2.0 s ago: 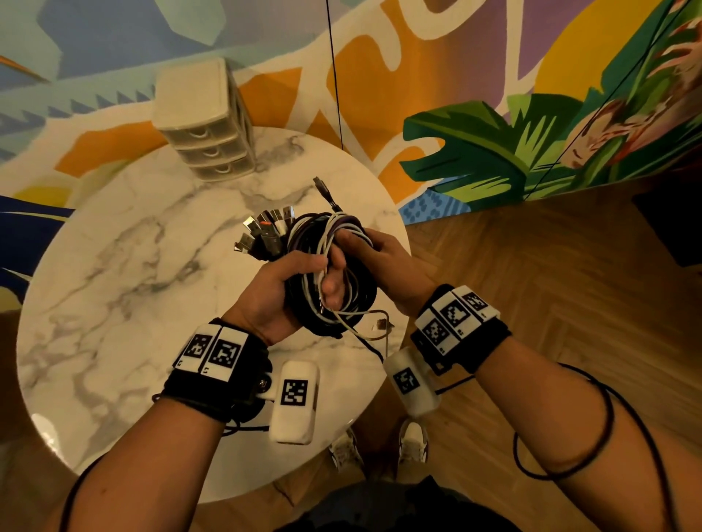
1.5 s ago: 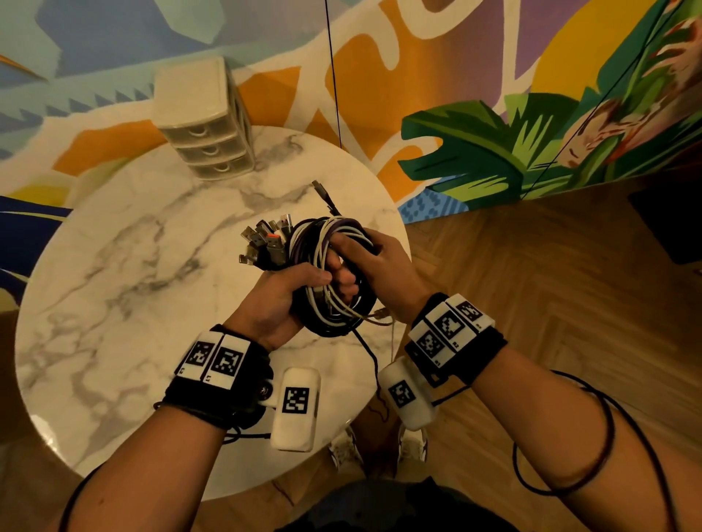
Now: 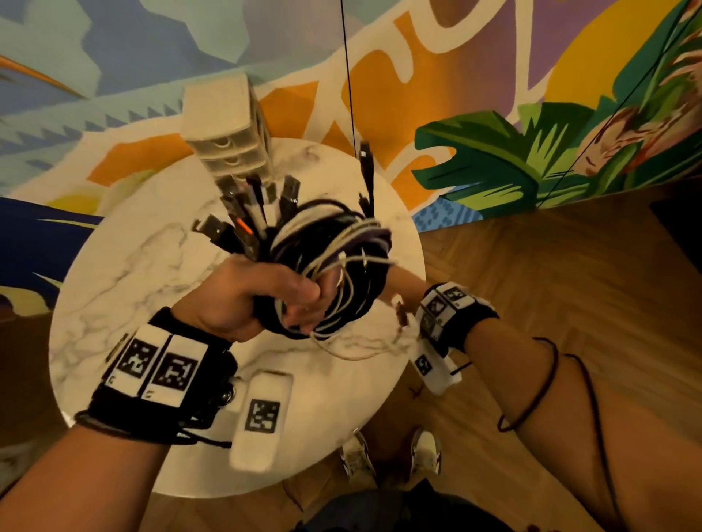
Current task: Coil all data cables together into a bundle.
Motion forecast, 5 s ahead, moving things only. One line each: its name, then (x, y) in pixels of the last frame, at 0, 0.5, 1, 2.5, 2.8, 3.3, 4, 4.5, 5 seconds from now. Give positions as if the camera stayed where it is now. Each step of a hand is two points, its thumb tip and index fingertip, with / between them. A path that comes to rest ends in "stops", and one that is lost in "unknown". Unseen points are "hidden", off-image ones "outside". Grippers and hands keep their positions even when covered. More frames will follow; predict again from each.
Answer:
bundle of black and white data cables: (318, 263) (347, 323) (343, 300) (307, 237) (318, 277) (327, 298) (313, 278) (309, 257) (327, 297)
left hand: (322, 296)/(325, 294) (354, 362)/(365, 347) (340, 331)/(350, 336) (311, 229)/(323, 224) (320, 294)/(340, 281) (340, 332)/(349, 321) (324, 250)/(342, 255) (307, 254)/(328, 237) (318, 315)/(347, 302)
right hand: (366, 288)/(369, 303) (379, 271)/(401, 282) (397, 315)/(393, 299) (335, 318)/(344, 349) (357, 304)/(365, 316) (353, 267)/(380, 288) (327, 274)/(326, 294) (326, 331)/(341, 367) (378, 316)/(381, 319)

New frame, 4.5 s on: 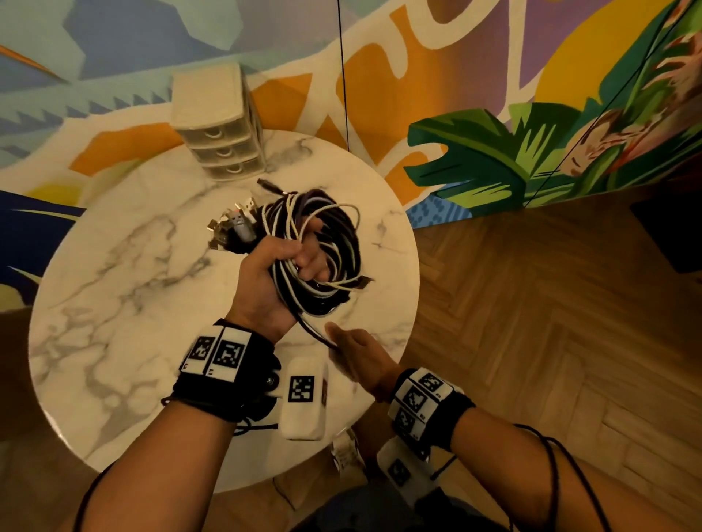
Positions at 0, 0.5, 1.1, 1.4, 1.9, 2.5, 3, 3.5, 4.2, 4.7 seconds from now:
bundle of black and white data cables: (308, 248) (325, 289) (304, 270) (312, 261) (299, 280) (305, 265) (312, 264) (324, 264) (354, 260) (342, 258)
left hand: (308, 243)/(328, 227) (322, 304)/(350, 292) (315, 282)/(331, 263) (335, 274)/(344, 255) (313, 283)/(302, 292) (298, 251)/(321, 244) (312, 253)/(318, 248) (326, 256)/(326, 248) (357, 251)/(352, 242) (339, 256)/(338, 253)
right hand: (323, 324)/(338, 360) (374, 309)/(378, 312) (372, 271)/(394, 290) (346, 268)/(351, 290) (327, 265)/(337, 300) (318, 247)/(314, 245) (324, 244)/(330, 237) (336, 252)/(346, 242) (363, 244)/(366, 235) (394, 281)/(386, 305)

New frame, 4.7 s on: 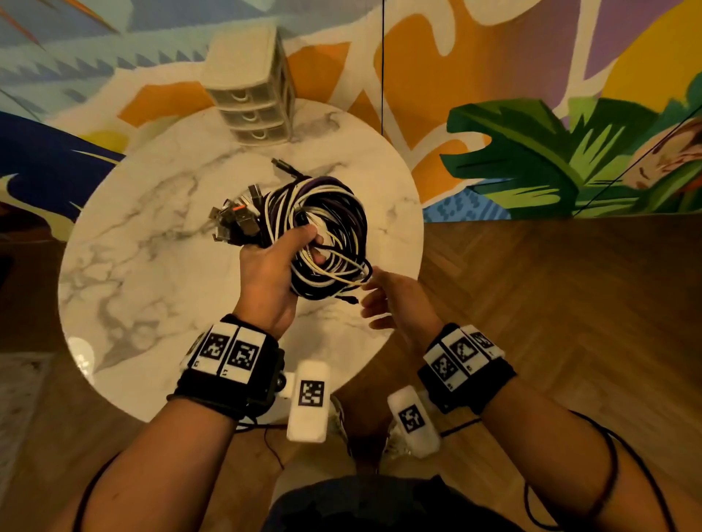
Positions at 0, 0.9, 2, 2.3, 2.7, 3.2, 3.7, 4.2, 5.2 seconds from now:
bundle of black and white data cables: (313, 235) (223, 227) (205, 172) (210, 190) (183, 166) (197, 186) (206, 191) (205, 187) (215, 186)
left hand: (310, 232)/(309, 229) (213, 217)/(227, 212) (196, 161)/(204, 158) (196, 172)/(209, 171) (178, 164)/(184, 159) (183, 178)/(191, 173) (190, 180)/(204, 178) (189, 177)/(204, 192) (205, 181)/(222, 177)
right hand: (373, 268)/(362, 291) (257, 194)/(224, 210) (241, 139)/(207, 163) (242, 164)/(213, 182) (245, 199)/(244, 214) (225, 201)/(220, 202) (228, 188)/(208, 192) (230, 180)/(211, 185) (247, 158)/(230, 173)

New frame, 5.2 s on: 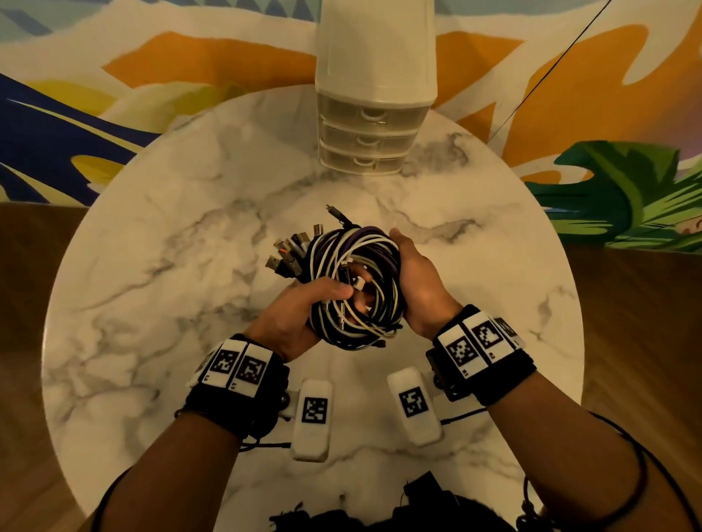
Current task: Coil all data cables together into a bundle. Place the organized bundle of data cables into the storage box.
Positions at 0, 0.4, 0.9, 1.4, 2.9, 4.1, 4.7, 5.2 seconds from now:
bundle of black and white data cables: (350, 284) (328, 255) (285, 215) (320, 181) (377, 245) (377, 229) (383, 234) (386, 221)
translucent bottom drawer of the storage box: (362, 163) (362, 163) (359, 163) (391, 208) stops
left hand: (354, 293)/(373, 279) (328, 265)/(338, 258) (283, 221)/(294, 214) (318, 189)/(329, 180) (370, 198)/(366, 198) (381, 221)/(367, 208) (378, 211)/(367, 180) (376, 212)/(360, 178)
right hand: (391, 232)/(363, 254) (373, 203)/(360, 212) (361, 196)/(363, 163) (353, 302)/(350, 271) (345, 168)/(351, 172) (369, 203)/(365, 175) (372, 181)/(364, 171) (352, 293)/(392, 217)

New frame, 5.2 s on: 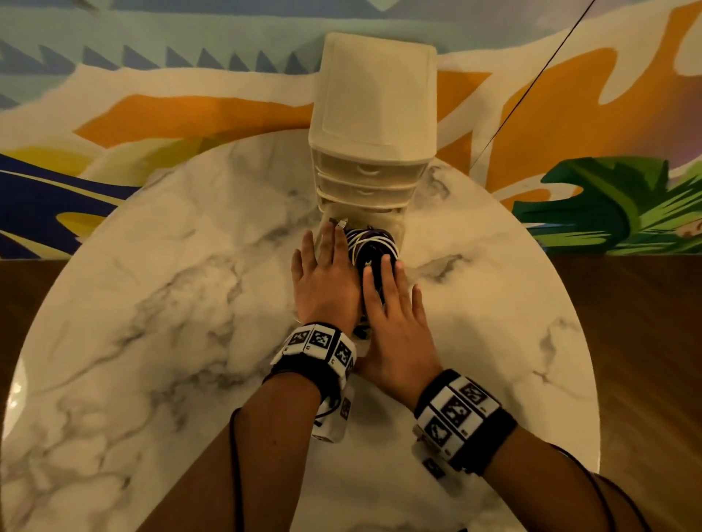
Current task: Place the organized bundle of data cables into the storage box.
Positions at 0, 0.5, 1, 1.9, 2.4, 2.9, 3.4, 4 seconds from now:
bundle of black and white data cables: (365, 269) (355, 267) (379, 251) (394, 235) (387, 217) stops
translucent bottom drawer of the storage box: (360, 280) (355, 269) (377, 252) (419, 246) (416, 225) (408, 229) (402, 223) (397, 217)
left hand: (354, 258)/(336, 224) (332, 256)/(322, 226) (357, 242)/(352, 212) (394, 251)/(381, 214) (401, 255)/(384, 214) (397, 251)/(382, 213) (373, 250)/(358, 227) (374, 245)/(383, 216)
right hand: (333, 352)/(370, 266) (341, 329)/(360, 252) (371, 311)/(386, 234) (396, 292)/(395, 214) (387, 270)/(388, 215) (401, 291)/(399, 246) (405, 247)/(410, 225) (411, 249)/(408, 216)

